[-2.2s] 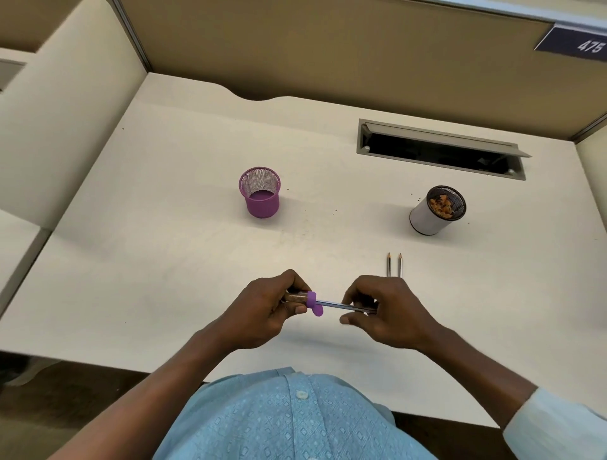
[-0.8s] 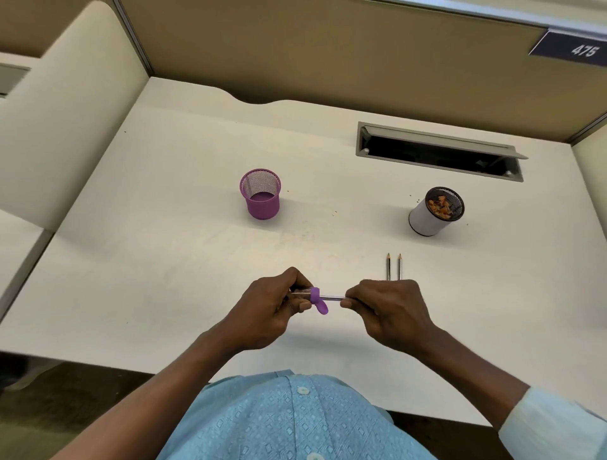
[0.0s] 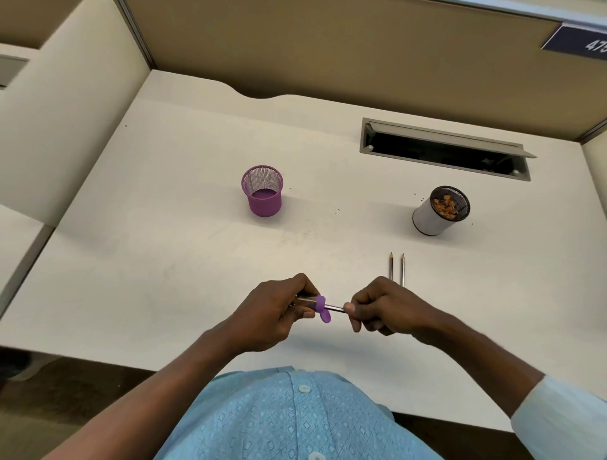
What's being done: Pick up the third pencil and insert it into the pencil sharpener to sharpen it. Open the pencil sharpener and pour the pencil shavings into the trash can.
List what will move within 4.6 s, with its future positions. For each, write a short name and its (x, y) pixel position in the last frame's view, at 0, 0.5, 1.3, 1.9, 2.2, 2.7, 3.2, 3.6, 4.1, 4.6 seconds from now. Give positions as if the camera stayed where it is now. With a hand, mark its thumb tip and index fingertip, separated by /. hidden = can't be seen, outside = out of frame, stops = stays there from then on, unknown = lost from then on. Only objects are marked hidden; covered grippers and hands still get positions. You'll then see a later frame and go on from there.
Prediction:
black and silver pencil: (340, 309) (342, 300) (338, 302) (339, 299) (342, 312) (362, 323) (374, 304) (378, 303) (412, 302) (423, 280)
purple sharpener lid: (321, 304) (315, 296) (316, 297) (317, 296) (324, 304) (322, 302) (303, 280) (308, 279) (316, 290) (319, 312)
clear sharpener container: (306, 301) (300, 293) (301, 293) (303, 292) (310, 301) (307, 299) (287, 285) (291, 287) (298, 297) (301, 318)
left hand: (304, 306)/(312, 299) (303, 300)/(306, 292) (303, 301)/(306, 292) (307, 300)/(309, 291) (308, 303)/(318, 295) (301, 302)/(314, 292) (296, 292)/(296, 278) (304, 291)/(302, 281) (312, 301)/(311, 291) (315, 322)/(314, 312)
right hand: (344, 303)/(357, 329) (343, 303)/(354, 302) (344, 303)/(351, 307) (344, 301)/(352, 304) (344, 307)/(355, 330) (346, 309)/(351, 336) (366, 287)/(358, 309) (373, 287)/(360, 302) (406, 287)/(402, 285) (422, 285)/(422, 286)

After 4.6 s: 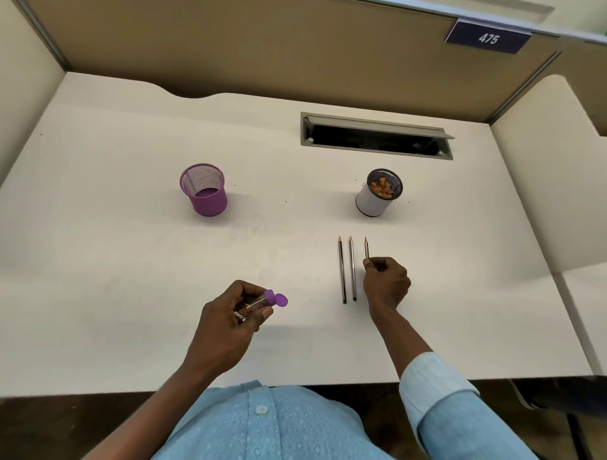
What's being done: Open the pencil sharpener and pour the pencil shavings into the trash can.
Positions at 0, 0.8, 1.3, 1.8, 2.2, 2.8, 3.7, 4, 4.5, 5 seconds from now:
black and silver pencil: (368, 256) (359, 251) (360, 253) (358, 250) (361, 270) stops
purple sharpener lid: (270, 298) (267, 306) (270, 309) (270, 295) (278, 273) (274, 271) (275, 258) (267, 246) (263, 245) (260, 237)
clear sharpener container: (252, 307) (250, 317) (251, 319) (251, 306) (258, 286) (256, 283) (259, 275) (268, 268) (268, 266) (267, 261)
left hand: (267, 308)/(264, 299) (266, 318)/(263, 308) (267, 320)/(265, 310) (267, 307)/(265, 296) (275, 286)/(272, 272) (272, 284)/(271, 270) (272, 267)/(279, 257) (263, 255)/(275, 240) (252, 239)/(276, 235) (259, 234)/(276, 236)
right hand: (369, 262)/(369, 262) (359, 258)/(358, 258) (360, 259)/(362, 262) (359, 260)/(360, 259) (300, 268)/(297, 266) (285, 273)/(286, 265) (290, 266)/(293, 249) (277, 281)/(284, 261) (274, 275)/(269, 260) (273, 267)/(259, 257)

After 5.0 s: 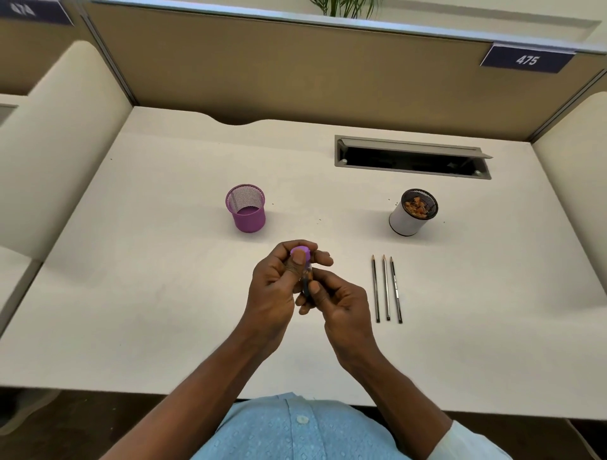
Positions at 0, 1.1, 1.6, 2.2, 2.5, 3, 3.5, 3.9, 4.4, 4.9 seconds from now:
purple sharpener lid: (302, 253) (309, 241) (307, 239) (310, 239) (313, 244) (308, 239) (304, 244) stops
clear sharpener container: (306, 276) (314, 261) (310, 258) (314, 257) (317, 262) (317, 258) (310, 264) (313, 267) (311, 268) (315, 266)
left hand: (302, 251)/(316, 253) (305, 238)/(319, 240) (300, 230)/(318, 237) (305, 234)/(320, 236) (311, 240)/(324, 244) (304, 237)/(321, 239) (300, 240)/(317, 244) (299, 240)/(315, 242) (297, 242)/(311, 244) (301, 244)/(309, 242)
right hand: (312, 283)/(299, 272) (316, 260)/(300, 262) (312, 258)/(296, 251) (316, 259)/(301, 261) (319, 266)/(304, 262) (323, 259)/(313, 258) (312, 274)/(310, 263) (325, 266)/(306, 269) (318, 270)/(304, 267) (322, 272)/(312, 262)

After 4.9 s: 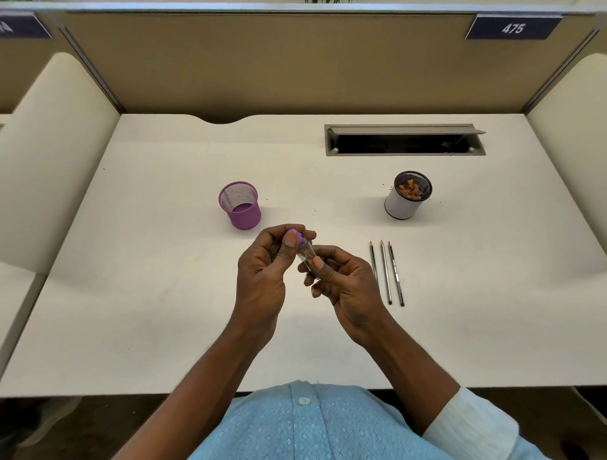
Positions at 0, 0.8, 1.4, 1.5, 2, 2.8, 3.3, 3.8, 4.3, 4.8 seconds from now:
purple sharpener lid: (296, 237) (298, 242) (306, 248) (309, 251) (311, 267) (318, 260) stops
clear sharpener container: (308, 255) (311, 258) (327, 258) (331, 255) (351, 249) (361, 231) (362, 223) (420, 184) (430, 183) (428, 183)
left hand: (291, 234)/(300, 233) (289, 240)/(300, 239) (300, 255)/(304, 243) (306, 260)/(305, 248) (315, 278)/(312, 259) (324, 270)/(318, 254) (322, 271)/(311, 249) (310, 277)/(293, 249) stops
right hand: (315, 261)/(305, 252) (319, 265)/(313, 254) (335, 266)/(329, 258) (341, 265)/(333, 257) (359, 260)/(351, 251) (370, 239)/(362, 235) (370, 231)/(364, 227) (421, 193)/(426, 185) (432, 190)/(434, 172) (440, 188)/(425, 165)

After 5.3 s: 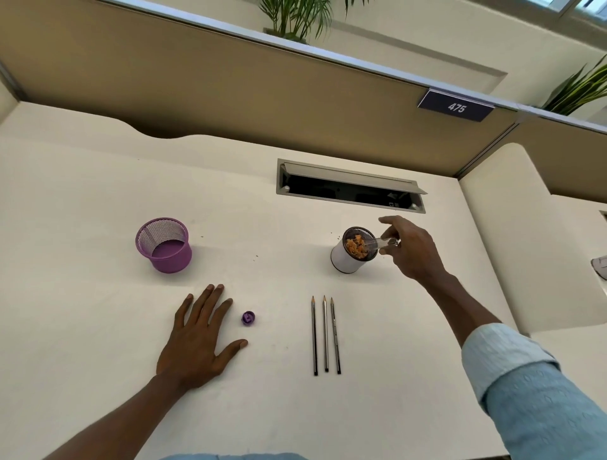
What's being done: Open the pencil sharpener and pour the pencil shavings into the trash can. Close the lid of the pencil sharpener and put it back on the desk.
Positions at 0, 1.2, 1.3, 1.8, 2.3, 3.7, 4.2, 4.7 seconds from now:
purple sharpener lid: (248, 318) (248, 318) (248, 318) (248, 318) (248, 318) (234, 341) (227, 357) (228, 372)
clear sharpener container: (378, 244) (365, 252) (354, 264) (249, 334) (202, 344) (201, 363) (218, 378) (207, 391)
left hand: (243, 339)/(228, 300) (243, 337)/(226, 301) (243, 333)/(225, 304) (240, 335)/(241, 322) (203, 350)/(199, 336) (206, 376)/(202, 363) (224, 390)/(215, 375) (226, 390)/(219, 374)
right hand: (385, 252)/(383, 225) (369, 257)/(363, 255) (360, 269)/(348, 267) (259, 334)/(240, 338) (250, 333)/(251, 340) (236, 341)/(235, 327) (231, 356)/(234, 350) (233, 374)/(226, 355)

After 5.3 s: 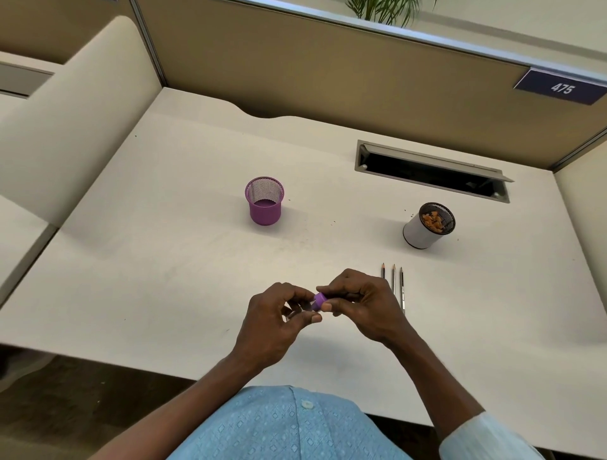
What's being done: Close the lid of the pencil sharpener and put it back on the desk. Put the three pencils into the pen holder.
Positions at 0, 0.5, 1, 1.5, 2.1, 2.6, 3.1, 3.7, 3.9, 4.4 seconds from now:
purple sharpener lid: (319, 301) (314, 300) (343, 277) (371, 227) (353, 212) (345, 215) stops
clear sharpener container: (300, 311) (296, 307) (322, 283) (351, 219) (339, 207) (331, 212) stops
left hand: (318, 313)/(313, 299) (313, 312)/(309, 296) (337, 300)/(321, 266) (307, 314)/(285, 266) (304, 308)/(286, 267) (303, 308)/(286, 267) (304, 308)/(286, 266) (311, 293)/(298, 278) (346, 286)/(337, 286) (391, 290)/(384, 295)
right hand: (324, 301)/(321, 286) (319, 300)/(316, 286) (339, 284)/(344, 271) (360, 230)/(364, 221) (351, 218)/(352, 210) (341, 226)/(348, 205) (340, 230)/(347, 205) (395, 255)/(403, 242) (406, 278)/(414, 269) (400, 301)/(409, 296)

